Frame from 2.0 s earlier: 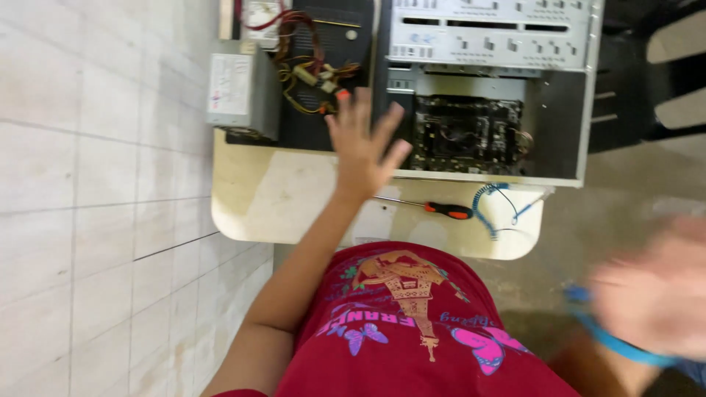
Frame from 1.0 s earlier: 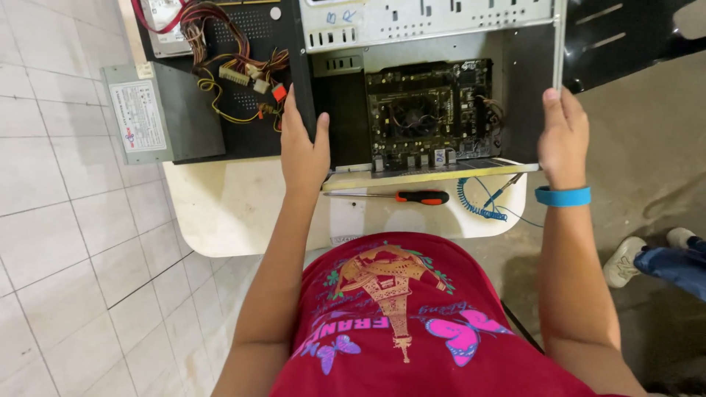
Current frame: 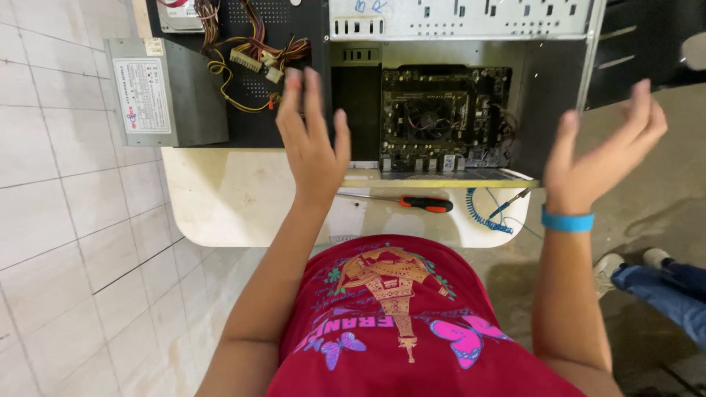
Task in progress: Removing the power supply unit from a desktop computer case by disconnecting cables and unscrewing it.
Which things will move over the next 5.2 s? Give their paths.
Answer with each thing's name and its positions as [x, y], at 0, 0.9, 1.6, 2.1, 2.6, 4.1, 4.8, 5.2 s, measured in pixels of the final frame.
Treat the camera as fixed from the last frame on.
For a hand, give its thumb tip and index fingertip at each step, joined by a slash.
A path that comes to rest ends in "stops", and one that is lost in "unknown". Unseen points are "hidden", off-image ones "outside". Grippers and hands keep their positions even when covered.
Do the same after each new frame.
orange and black screwdriver: [407, 202] [407, 202] [409, 215] [524, 270] [653, 237] [428, 58] [424, 52] [423, 53]
left hand: [337, 108]/[314, 77] [422, 213]/[429, 209] [378, 215]/[383, 208] [436, 245]/[445, 234] [446, 116]/[445, 119] [366, 124]/[378, 73] [369, 126]/[384, 75] [369, 128]/[384, 75]
right hand: [572, 112]/[643, 81] [458, 125]/[459, 116] [431, 231]/[466, 214] [556, 295]/[570, 271] outside [427, 38]/[448, 41] [417, 36]/[439, 39] [417, 37]/[440, 39]

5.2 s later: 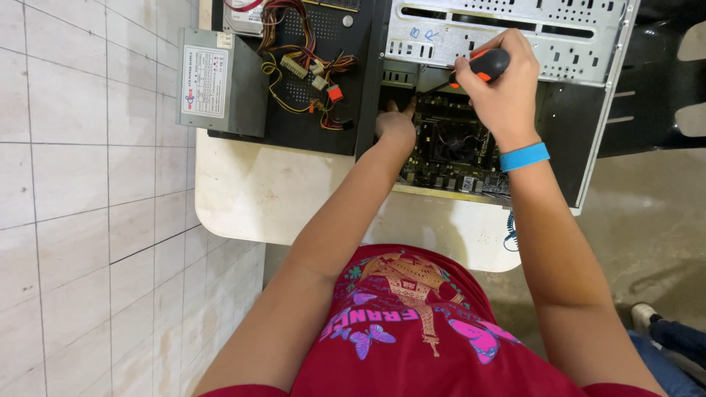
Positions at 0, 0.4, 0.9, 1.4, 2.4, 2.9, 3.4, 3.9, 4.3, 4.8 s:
orange and black screwdriver: [466, 74] [468, 73] [466, 74] [465, 71] [450, 68] [450, 64] [451, 64] [451, 63] [454, 60] [454, 56]
left hand: [393, 142]/[413, 97] [396, 141]/[416, 96] [396, 140]/[416, 93] [400, 142]/[417, 92] [427, 84]/[435, 82] [426, 83]/[434, 79] [428, 84]/[435, 79] [427, 83]/[433, 78] [430, 87]/[431, 85] [435, 83]/[438, 82]
right hand: [462, 61]/[482, 64] [464, 59]/[485, 63] [464, 59]/[485, 63] [460, 54]/[481, 58] [437, 59]/[473, 46] [435, 54]/[470, 42] [435, 53]/[472, 42] [435, 53]/[471, 39] [442, 71]/[463, 46] [439, 59]/[457, 41]

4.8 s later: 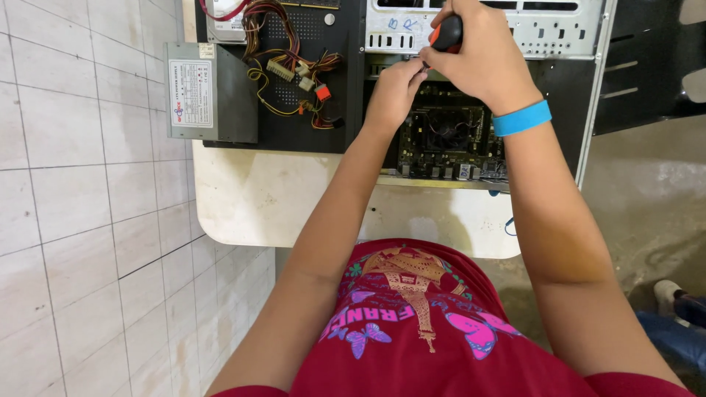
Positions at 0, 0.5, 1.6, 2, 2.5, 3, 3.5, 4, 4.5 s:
orange and black screwdriver: [438, 44] [438, 44] [439, 55] [440, 60] [423, 55] [427, 33] [429, 32] [439, 29] [445, 44]
left hand: [424, 74]/[428, 72] [425, 74]/[427, 74] [424, 75]/[421, 78] [428, 70]/[428, 69] [439, 76]/[412, 42] [441, 52]/[426, 29] [438, 53]/[438, 22] [432, 51]/[434, 29] [397, 123]/[396, 122]

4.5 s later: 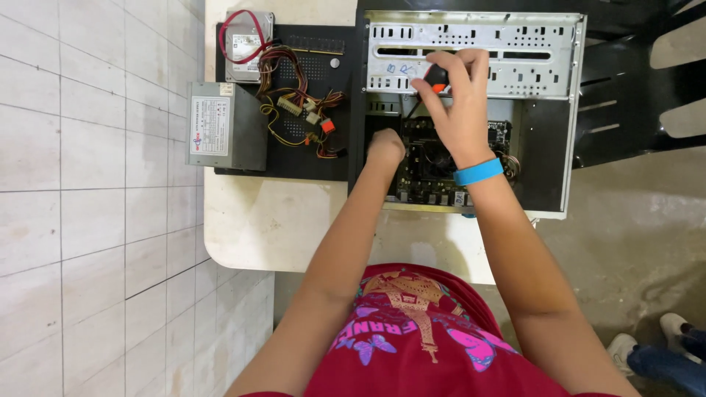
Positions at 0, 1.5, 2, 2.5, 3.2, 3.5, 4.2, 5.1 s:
orange and black screwdriver: [430, 87] [503, 98] [561, 144] [602, 176] [561, 144] [545, 192] [548, 204] [543, 194]
small screw: hidden [419, 115] [299, 144] [302, 155] hidden hidden hidden hidden
left hand: [393, 155]/[392, 154] [415, 111]/[420, 113] [302, 148]/[296, 140] [308, 160]/[302, 148] [507, 159]/[526, 143] [501, 176]/[514, 180] [463, 140]/[482, 141] [488, 151]/[506, 145]
right hand: [416, 80]/[428, 58] [524, 82]/[570, 62] unknown

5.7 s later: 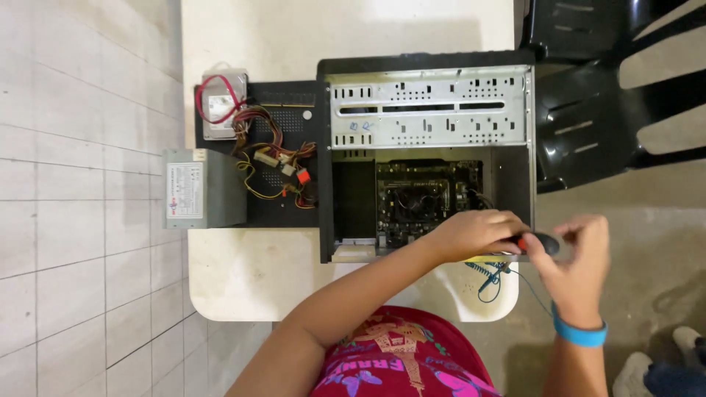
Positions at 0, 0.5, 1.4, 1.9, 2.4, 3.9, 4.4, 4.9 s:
orange and black screwdriver: [523, 241] [516, 239] [526, 237] [526, 252] [526, 245] [575, 251] [554, 276] [539, 295]
small screw: hidden hidden hidden hidden hidden hidden [485, 219] [276, 224]
left hand: [518, 254]/[526, 234] [518, 254]/[521, 236] [536, 259]/[541, 232] [539, 259]/[528, 242] [494, 201]/[497, 193] [479, 196]/[483, 202] [477, 223]/[491, 214] [276, 231]/[276, 218]
right hand: [531, 235]/[561, 235] [518, 250]/[543, 233] [544, 246]/[563, 228] [530, 242]/[550, 246] [527, 249]/[566, 242] [589, 269]/[624, 273] unknown

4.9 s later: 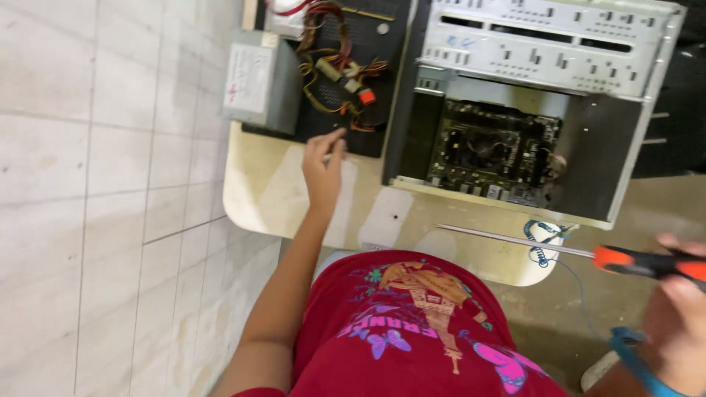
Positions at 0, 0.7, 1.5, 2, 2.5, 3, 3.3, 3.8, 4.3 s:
orange and black screwdriver: [612, 259] [481, 261] [457, 212] [465, 218] stops
small screw: [395, 216] [395, 216] [395, 216] [390, 218] [259, 100] [249, 90] stops
small screw: [341, 136] [335, 126] [344, 184] [318, 187] [308, 184] [306, 183] [308, 182] hidden hidden
left hand: [340, 143]/[342, 130] [338, 132]/[337, 128] [348, 183]/[348, 179] [320, 187]/[321, 183] [311, 185]/[308, 181] [309, 186]/[305, 180] [309, 184]/[307, 179] [397, 221]/[396, 217] [418, 213]/[417, 205]
right hand: [674, 281]/[694, 251] [478, 273]/[473, 252] [445, 218]/[453, 215] [389, 225]/[386, 221] [251, 109]/[242, 98] [242, 95]/[232, 80] [265, 69]/[256, 58] [558, 263]/[553, 240] [454, 242]/[455, 235]

